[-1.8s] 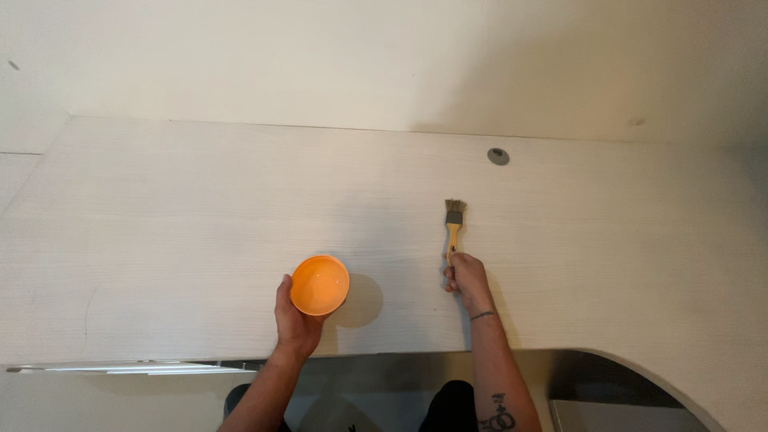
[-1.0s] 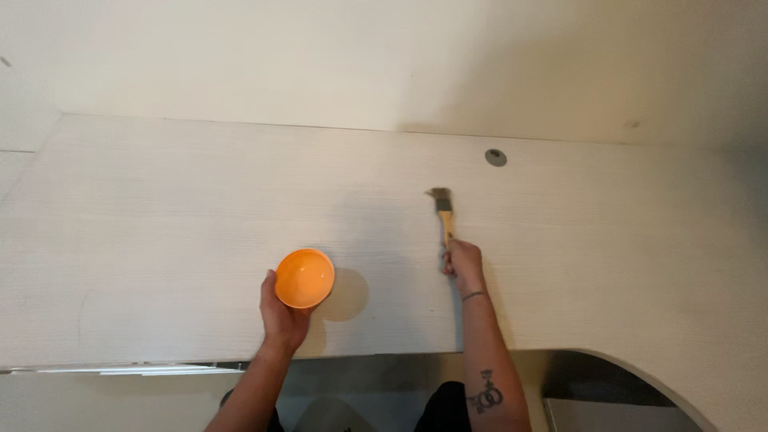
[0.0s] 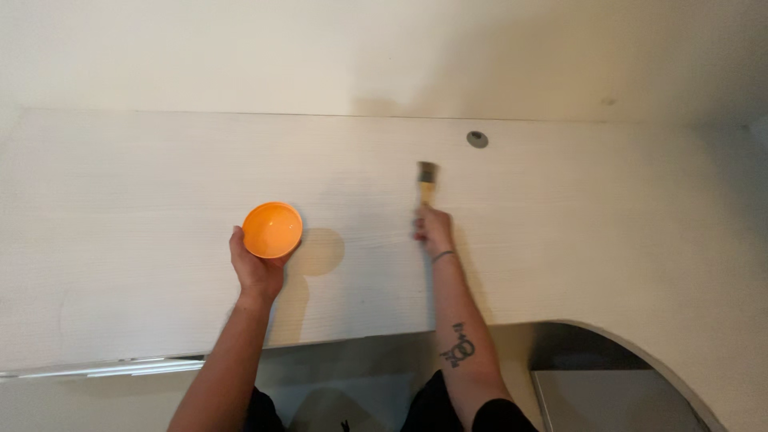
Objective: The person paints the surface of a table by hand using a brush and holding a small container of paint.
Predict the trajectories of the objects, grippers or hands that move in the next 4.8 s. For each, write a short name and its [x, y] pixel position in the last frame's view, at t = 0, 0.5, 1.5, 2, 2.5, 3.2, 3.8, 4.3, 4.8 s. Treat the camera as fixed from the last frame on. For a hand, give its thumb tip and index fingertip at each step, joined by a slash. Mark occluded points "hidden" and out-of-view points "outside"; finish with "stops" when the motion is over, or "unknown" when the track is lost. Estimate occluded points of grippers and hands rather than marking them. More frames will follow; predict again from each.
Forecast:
small orange bowl: [272, 230] [262, 224] [264, 234] [270, 238] [276, 251] [272, 238] [267, 239] [282, 240] [290, 241]
wooden-handled paintbrush: [426, 190] [383, 185] [432, 187] [473, 202] [340, 206] [470, 206] [408, 194] [406, 191] [443, 183]
left hand: [235, 227]/[266, 210] [225, 222]/[256, 204] [226, 235]/[256, 217] [234, 236]/[263, 218] [238, 248]/[264, 233] [233, 237]/[261, 219] [228, 237]/[255, 219] [245, 234]/[274, 220] [252, 235]/[280, 224]
right hand: [420, 206]/[417, 213] [389, 205]/[384, 212] [420, 200]/[419, 212] [467, 220]/[464, 228] [349, 236]/[347, 245] [462, 220]/[455, 228] [414, 216]/[408, 226] [400, 213]/[396, 217] [432, 199]/[425, 206]

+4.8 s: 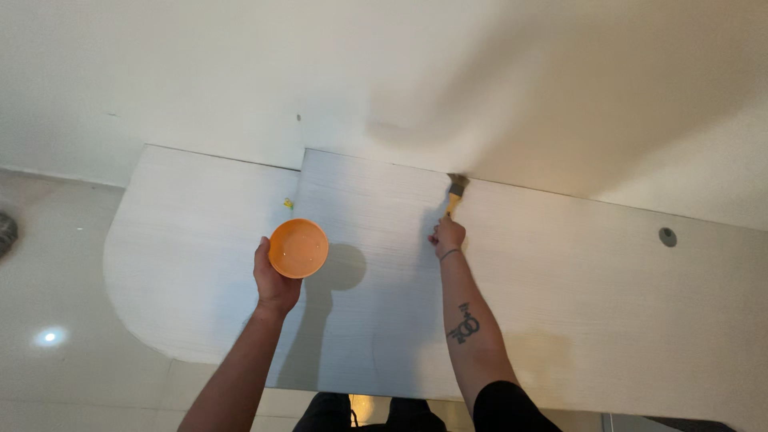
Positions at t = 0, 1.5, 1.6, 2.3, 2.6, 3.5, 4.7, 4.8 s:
small orange bowl: [299, 248] [298, 264] [296, 263] [311, 267] [310, 269] [335, 288] [468, 337] [475, 337]
wooden-handled paintbrush: [454, 198] [364, 208] [406, 199] [427, 234] [491, 247] [444, 267] [480, 370] [491, 370]
left hand: [262, 240]/[291, 230] [263, 258]/[290, 246] [261, 258]/[287, 246] [277, 257]/[303, 248] [278, 261]/[304, 253] [308, 275]/[332, 270] [456, 308]/[474, 316] [463, 309]/[480, 316]
right hand: [442, 214]/[434, 220] [379, 236]/[374, 244] [408, 229]/[402, 236] [436, 264]/[431, 268] [488, 268]/[479, 274] [445, 295]/[441, 300] [490, 411]/[480, 415] [500, 414]/[492, 412]

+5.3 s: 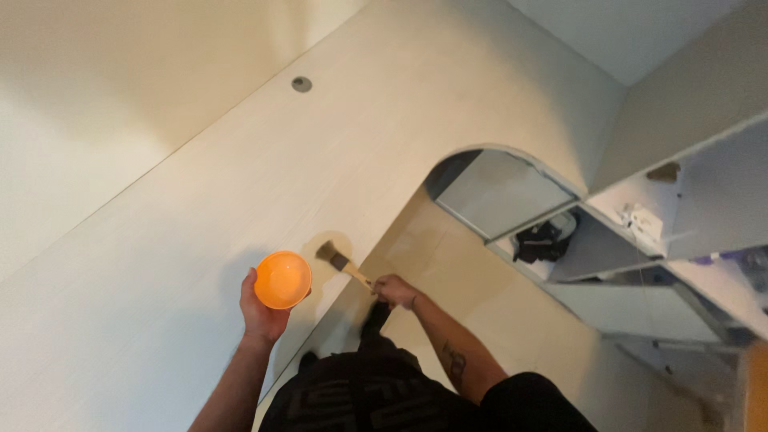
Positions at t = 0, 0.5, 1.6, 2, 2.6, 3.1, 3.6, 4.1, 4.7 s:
small orange bowl: [283, 280] [263, 281] [329, 249] [373, 225] [414, 204] [447, 204] [394, 213] [312, 235] [208, 293]
wooden-handled paintbrush: [346, 266] [355, 220] [370, 216] [468, 179] [530, 191] [547, 190] [463, 184] [501, 179] [371, 151]
left hand: [249, 270]/[279, 259] [227, 276]/[257, 262] [299, 238]/[326, 228] [346, 212]/[369, 205] [391, 187]/[410, 183] [426, 185]/[443, 183] [368, 197]/[390, 191] [278, 229]/[305, 215] [164, 302]/[195, 276]
right hand: [373, 288]/[371, 295] [368, 247]/[367, 251] [392, 237]/[390, 244] [465, 198]/[462, 210] [514, 209]/[509, 209] [532, 214]/[532, 211] [471, 210]/[468, 214] [478, 192]/[480, 190] [370, 172]/[367, 180]

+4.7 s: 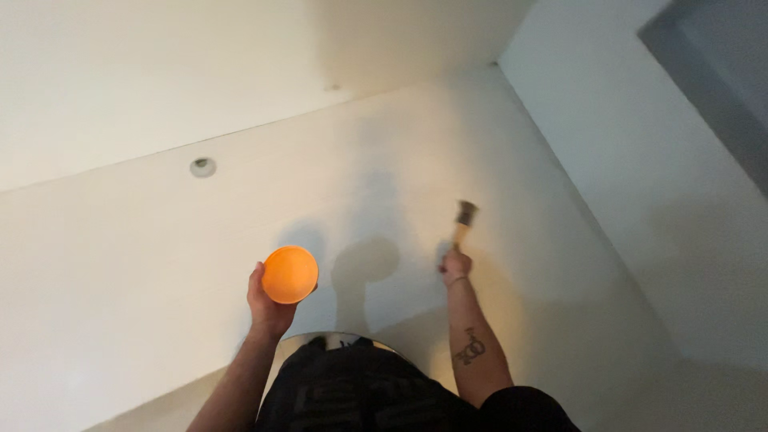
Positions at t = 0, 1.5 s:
small orange bowl: [290, 275] [130, 290]
wooden-handled paintbrush: [462, 226] [275, 210]
left hand: [257, 263]/[288, 255] [79, 288]/[125, 270]
right hand: [452, 242]/[446, 247] [287, 230]/[284, 241]

